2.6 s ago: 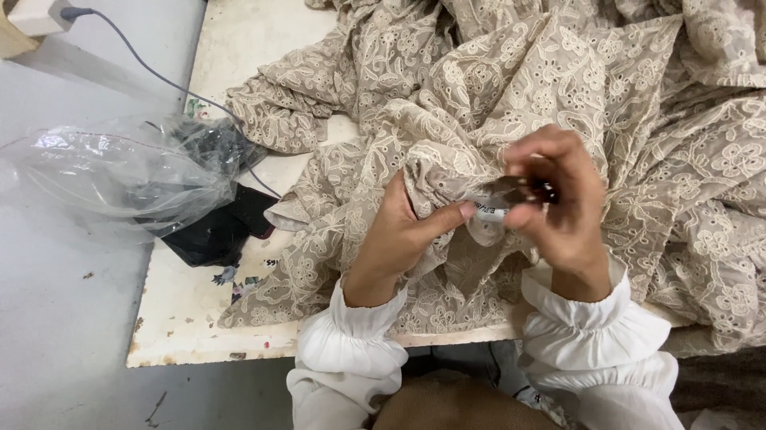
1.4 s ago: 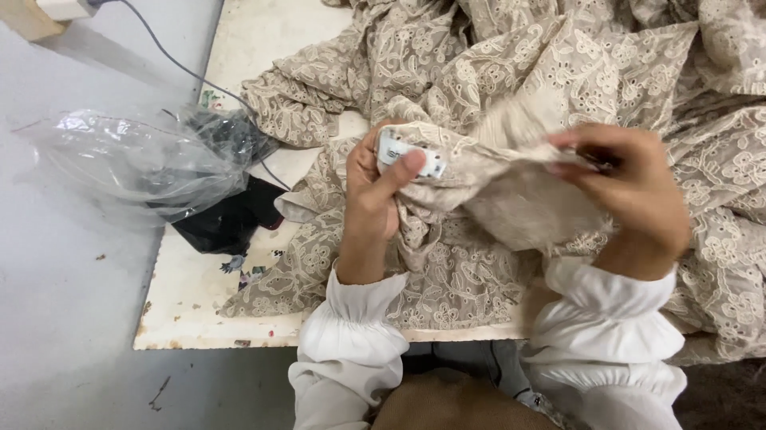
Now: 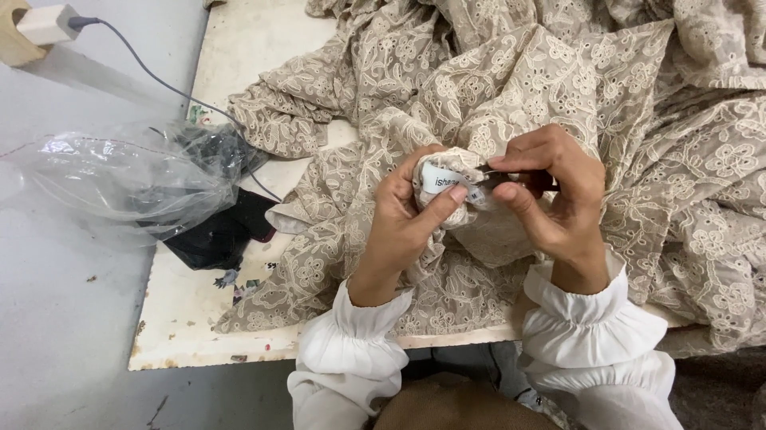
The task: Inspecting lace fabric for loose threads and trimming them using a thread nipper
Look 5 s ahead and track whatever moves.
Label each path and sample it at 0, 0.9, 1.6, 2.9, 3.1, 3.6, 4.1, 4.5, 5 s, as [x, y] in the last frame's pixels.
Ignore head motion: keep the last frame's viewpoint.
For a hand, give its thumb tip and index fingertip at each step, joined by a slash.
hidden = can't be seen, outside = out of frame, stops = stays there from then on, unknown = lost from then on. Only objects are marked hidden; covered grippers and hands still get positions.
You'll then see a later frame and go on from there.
dark metal thread nipper: [517, 179] [536, 177] [536, 173] [515, 191] [519, 224] [515, 191] [552, 176] [627, 167] [733, 168]
beige lace garment: [461, 221] [462, 221] [460, 222] [466, 220] [465, 220] [457, 213] [451, 204] [472, 204] [517, 178]
left hand: [466, 197]/[461, 158] [417, 158]/[411, 138] [474, 199]/[467, 190] [491, 215]/[485, 188] [492, 216]/[487, 188] [440, 185]/[428, 171] [477, 213]/[470, 168] [461, 189]/[464, 204] [424, 187]/[405, 158]
right hand: [494, 184]/[496, 165] [495, 176]/[495, 151] [503, 164]/[499, 177] [517, 190]/[516, 188] [490, 223]/[523, 178] [495, 184]/[493, 158] [494, 178]/[494, 174] [585, 152]/[563, 153] [683, 121]/[722, 134]

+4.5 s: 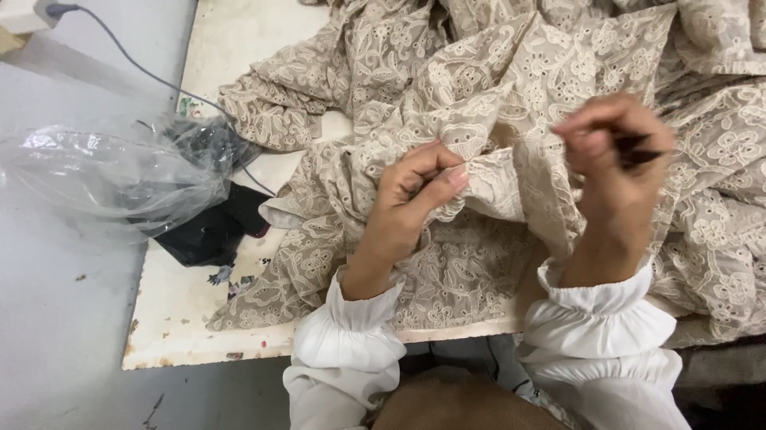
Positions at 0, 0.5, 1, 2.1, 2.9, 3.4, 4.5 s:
dark metal thread nipper: [634, 149] [743, 149] hidden [627, 249] [608, 246] [585, 274] [459, 332]
beige lace garment: [473, 191] [519, 164] [522, 142] [433, 202] [419, 222] [421, 231] [419, 252]
left hand: [462, 175]/[464, 191] [422, 176]/[402, 146] [300, 175]/[287, 153] [334, 232]/[350, 220] [427, 278]/[416, 274] [472, 299]/[455, 284] [449, 328]/[444, 329]
right hand: [591, 135]/[567, 137] [692, 101]/[733, 114] outside [610, 229]/[579, 228] [580, 219]/[579, 223] [558, 249]/[557, 243] [468, 325]/[453, 327]

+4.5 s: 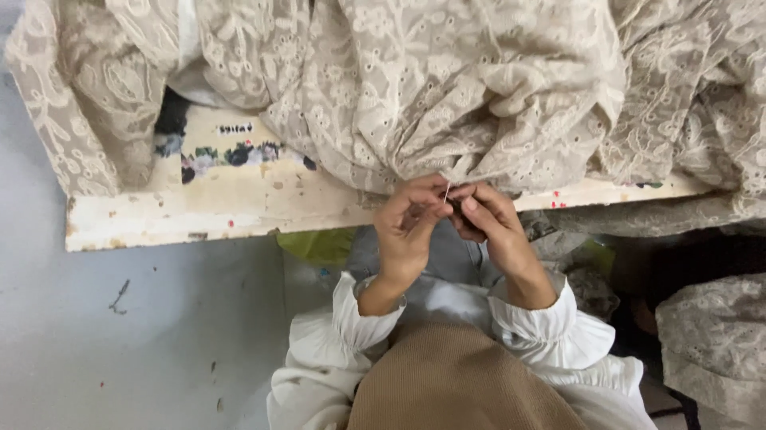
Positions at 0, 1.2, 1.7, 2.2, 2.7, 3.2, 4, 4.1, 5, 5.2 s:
dark metal thread nipper: [457, 208] [579, 192] [552, 298] [461, 209] [629, 167] [648, 135] [639, 105] [639, 99] [602, 140] [642, 162]
beige lace garment: [419, 96] [418, 85] [427, 95] [420, 102] [425, 82] [425, 82] [434, 65] [432, 65] [437, 72] [443, 76]
left hand: [449, 198]/[442, 201] [473, 182]/[468, 162] [460, 189]/[465, 193] [451, 213]/[442, 216] [423, 251]/[421, 237] [453, 190]/[447, 177] [428, 130]/[433, 115] [423, 118]/[426, 103] [389, 102]/[363, 80] [372, 114]/[381, 97]
right hand: [469, 199]/[451, 203] [550, 190]/[548, 192] [540, 334]/[499, 303] [472, 200]/[454, 202] [577, 159]/[596, 125] [634, 130]/[648, 100] [611, 93]/[612, 80] [605, 89]/[611, 71] [584, 97]/[587, 86] [642, 110]/[639, 112]

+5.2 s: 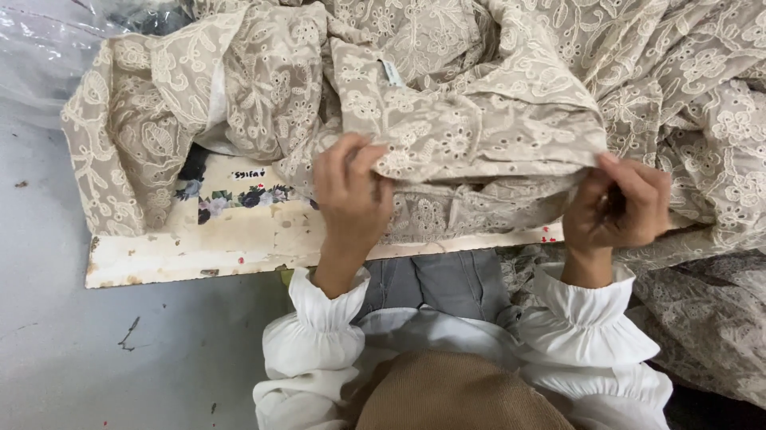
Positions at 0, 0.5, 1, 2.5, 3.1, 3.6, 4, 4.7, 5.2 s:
dark metal thread nipper: [612, 205] [588, 231] [579, 238] [631, 95] [538, 232] [563, 222] [555, 221] [513, 160] [487, 124]
beige lace garment: [431, 137] [430, 142] [436, 140] [447, 136] [454, 127] [464, 124] [458, 127] [469, 133] [412, 98]
left hand: [373, 165]/[380, 152] [460, 196]/[457, 187] [445, 191]/[454, 179] [406, 169]/[409, 176] [404, 139]/[388, 129] [432, 185]/[435, 205] [469, 191]/[470, 185] [354, 160]/[342, 135] [144, 50]/[154, 25]
right hand: [606, 161]/[604, 163] [586, 196]/[585, 191] [570, 192]/[553, 196] [578, 83]/[584, 112] [518, 187]/[514, 189] [534, 204]/[532, 213] [525, 203]/[521, 212] [737, 53]/[704, 24] [482, 143]/[463, 116]

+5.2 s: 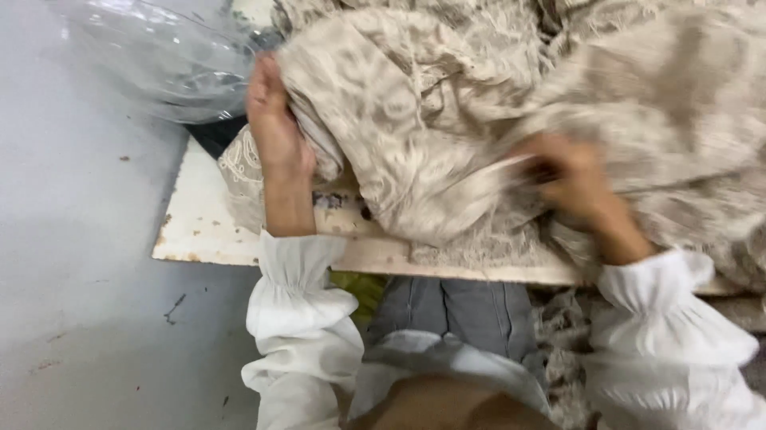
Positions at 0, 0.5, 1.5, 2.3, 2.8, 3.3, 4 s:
dark metal thread nipper: [541, 171] outside [684, 43] [742, 14] [720, 43] [684, 124] [582, 84]
beige lace garment: [479, 137] [546, 103] [555, 98] [571, 91] [569, 89] [579, 82] [578, 72]
left hand: [274, 71]/[282, 53] outside outside [518, 59]/[520, 26] [492, 45]/[488, 64] [467, 60]/[476, 88] [471, 66]/[477, 89]
right hand: [533, 187]/[520, 160] outside [632, 23]/[619, 28] outside [637, 25]/outside [627, 149]/[608, 117] [536, 99]/[556, 87]

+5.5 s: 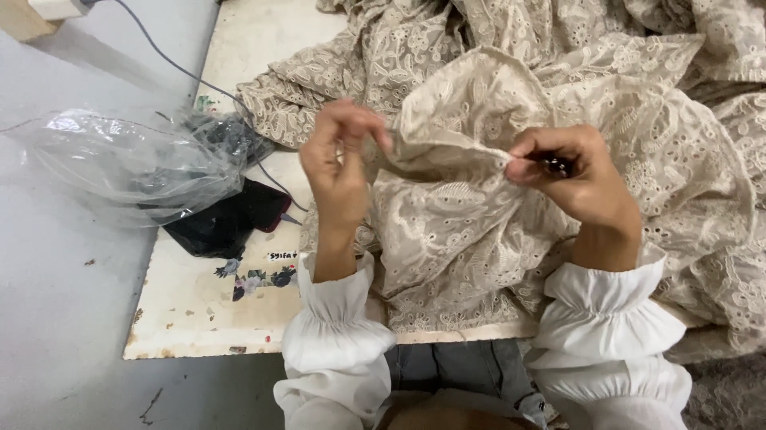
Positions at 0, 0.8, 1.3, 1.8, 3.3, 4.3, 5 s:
dark metal thread nipper: [555, 165] [526, 166] [566, 176] [611, 99] [722, 140] [477, 162] [538, 158]
beige lace garment: [497, 185] [505, 183] [504, 191] [518, 185] [539, 177] [530, 235] [492, 197]
left hand: [367, 119]/[384, 118] [464, 172]/[458, 160] [472, 175]/[462, 138] [460, 244]/[462, 228] [415, 208]/[375, 172] [474, 274]/[474, 254] [464, 218]/[454, 184]
right hand: [507, 172]/[506, 180] [480, 146]/[479, 150] [505, 161]/[509, 141] [577, 80]/[585, 72] [684, 158]/[655, 137] [442, 176]/[449, 174] [485, 156]/[486, 152]

